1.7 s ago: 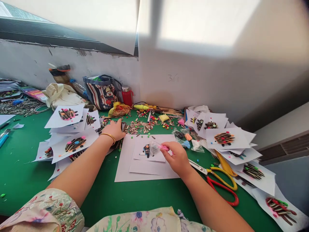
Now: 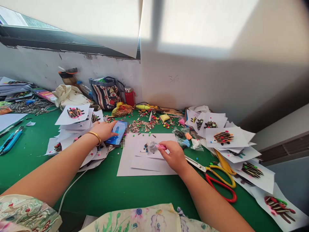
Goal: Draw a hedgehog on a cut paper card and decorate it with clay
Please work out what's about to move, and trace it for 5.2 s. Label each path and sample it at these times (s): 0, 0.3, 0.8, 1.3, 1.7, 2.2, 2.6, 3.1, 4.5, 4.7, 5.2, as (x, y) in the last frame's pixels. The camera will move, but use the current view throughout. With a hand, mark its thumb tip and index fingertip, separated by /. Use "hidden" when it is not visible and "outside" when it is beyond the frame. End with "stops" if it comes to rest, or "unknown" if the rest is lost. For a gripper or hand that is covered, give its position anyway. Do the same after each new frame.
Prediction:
small clear plastic bag: (154, 148) (154, 147) (154, 147) (153, 147) (158, 142) (155, 147) (155, 145) (156, 149) (150, 152) stops
pink clay lump: (161, 147) (161, 147) (161, 147) (160, 147) (165, 144) (162, 146) (162, 145) (161, 145) (156, 151) (159, 149) (156, 149)
left hand: (117, 133)/(116, 122) (117, 135)/(117, 121) (121, 133)/(118, 120) (126, 126)/(121, 115) (152, 137)/(156, 139) (153, 145)/(154, 141) (154, 148)/(153, 145) (155, 148)/(152, 150) (156, 151)/(151, 152) (153, 145)/(152, 148) (155, 152)/(150, 151)
right hand: (159, 148)/(159, 146) (159, 148)/(159, 146) (159, 148)/(159, 146) (159, 148)/(159, 146) (163, 145)/(162, 143) (160, 147)/(159, 145) (160, 147)/(159, 142) (161, 146)/(159, 145) (154, 153)/(154, 154) (156, 152)/(156, 144) (158, 151)/(156, 144)

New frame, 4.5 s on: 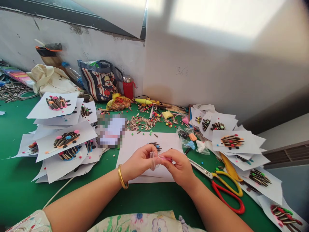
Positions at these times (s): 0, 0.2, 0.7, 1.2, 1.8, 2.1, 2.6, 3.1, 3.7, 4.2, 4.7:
small clear plastic bag: (155, 159) (155, 157) (156, 159) (153, 157) (155, 159) (154, 159) (153, 158) (154, 160) (152, 162) (150, 164) (153, 159)
left hand: (164, 159)/(156, 158) (160, 151)/(157, 153) (163, 160)/(154, 157) (159, 151)/(155, 153) (162, 157)/(152, 157) (162, 157)/(157, 158) (160, 154)/(151, 155) (162, 158)/(156, 157) (162, 158)/(156, 158) (165, 161)/(154, 158) (162, 156)/(157, 157)
right hand: (161, 160)/(159, 161) (162, 159)/(162, 149) (165, 157)/(162, 148) (163, 157)/(161, 149) (164, 158)/(161, 151) (162, 159)/(160, 150) (163, 158)/(161, 148) (161, 163)/(158, 154) (158, 164)/(156, 156) (156, 168)/(153, 158) (161, 160)/(159, 162)

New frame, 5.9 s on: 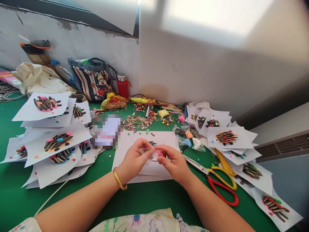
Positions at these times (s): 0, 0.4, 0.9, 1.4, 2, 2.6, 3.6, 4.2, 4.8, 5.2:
small clear plastic bag: (150, 153) (149, 153) (149, 154) (149, 154) (157, 153) (153, 160) (158, 158) (154, 170) (158, 151) (160, 146)
pink clay lump: (159, 153) (158, 152) (158, 150) (155, 149) (157, 150) (152, 161) (156, 162) (148, 176) (150, 150) (152, 145)
left hand: (155, 150)/(151, 150) (155, 148)/(151, 147) (157, 150)/(154, 150) (156, 154)/(151, 154) (158, 153)/(155, 154) (151, 159)/(147, 159) (154, 150)/(153, 149) (160, 155)/(154, 160) (154, 157)/(154, 144) (152, 149)/(152, 144)
right hand: (157, 158)/(155, 150) (158, 160)/(157, 144) (159, 156)/(159, 145) (149, 165)/(156, 161) (162, 155)/(159, 157) (159, 162)/(157, 165) (162, 157)/(164, 157) (162, 167)/(163, 166) (167, 155)/(167, 156) (169, 149)/(171, 151)

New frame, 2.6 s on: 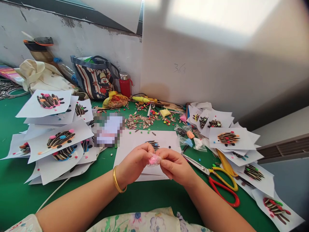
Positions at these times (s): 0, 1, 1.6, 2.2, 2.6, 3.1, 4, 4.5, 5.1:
small clear plastic bag: (155, 159) (160, 157) (156, 169) (160, 150) (162, 145) (162, 152) (162, 150) (162, 148) (163, 146)
pink clay lump: (154, 160) (158, 161) (150, 175) (153, 149) (154, 144) (155, 153) (156, 152) (153, 147) (152, 143)
left hand: (153, 158)/(149, 158) (156, 149)/(155, 148) (162, 155)/(156, 159) (156, 156)/(156, 143) (154, 148)/(154, 143) (160, 155)/(160, 149) (157, 148)/(154, 148) (157, 149)/(155, 144) (153, 144)/(153, 142)
right hand: (161, 161)/(159, 164) (164, 156)/(166, 156) (164, 167)/(164, 165) (169, 154)/(169, 156) (171, 149)/(173, 151) (167, 151)/(175, 154) (163, 153)/(173, 158) (167, 150)/(174, 155) (167, 150)/(171, 150)

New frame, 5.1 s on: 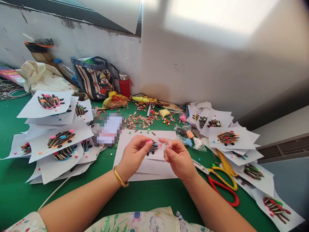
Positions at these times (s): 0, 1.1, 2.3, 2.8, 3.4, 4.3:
small clear plastic bag: (162, 146) (158, 152) (160, 152) (163, 149) (164, 146) (200, 148)
pink clay lump: (151, 143) (153, 153) (152, 151) (144, 145) (147, 143) (151, 142)
left hand: (152, 143)/(152, 142) (153, 144)/(151, 151) (153, 145)/(150, 152) (145, 142)/(151, 142) (149, 146)/(149, 137) (151, 140)/(154, 137)
right hand: (166, 149)/(170, 150) (160, 156)/(167, 157) (164, 158)/(168, 157) (167, 155)/(172, 155) (168, 148)/(172, 151) (198, 148)/(202, 158)

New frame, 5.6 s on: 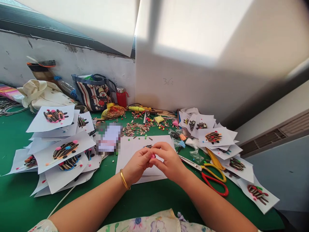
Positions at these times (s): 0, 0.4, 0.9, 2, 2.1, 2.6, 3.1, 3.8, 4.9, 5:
pink clay lump: (153, 156) hidden hidden hidden hidden hidden (144, 154) (145, 158) stops
left hand: (153, 150)/(153, 158) (144, 143)/(162, 152) (135, 138)/(157, 141) (130, 139)/(153, 139) (134, 140)/(157, 143) (135, 140)/(157, 142) (131, 139)/(154, 140) (132, 139)/(155, 141) (137, 136)/(158, 141) (137, 138)/(158, 142)
right hand: (151, 159)/(148, 152) (157, 150)/(151, 144) (161, 152)/(153, 142) (147, 181)/(144, 154) (145, 189)/(140, 158) (146, 178)/(145, 150) (149, 176)/(143, 158) (149, 173)/(143, 161) (152, 170)/(143, 162) (149, 172)/(141, 162)

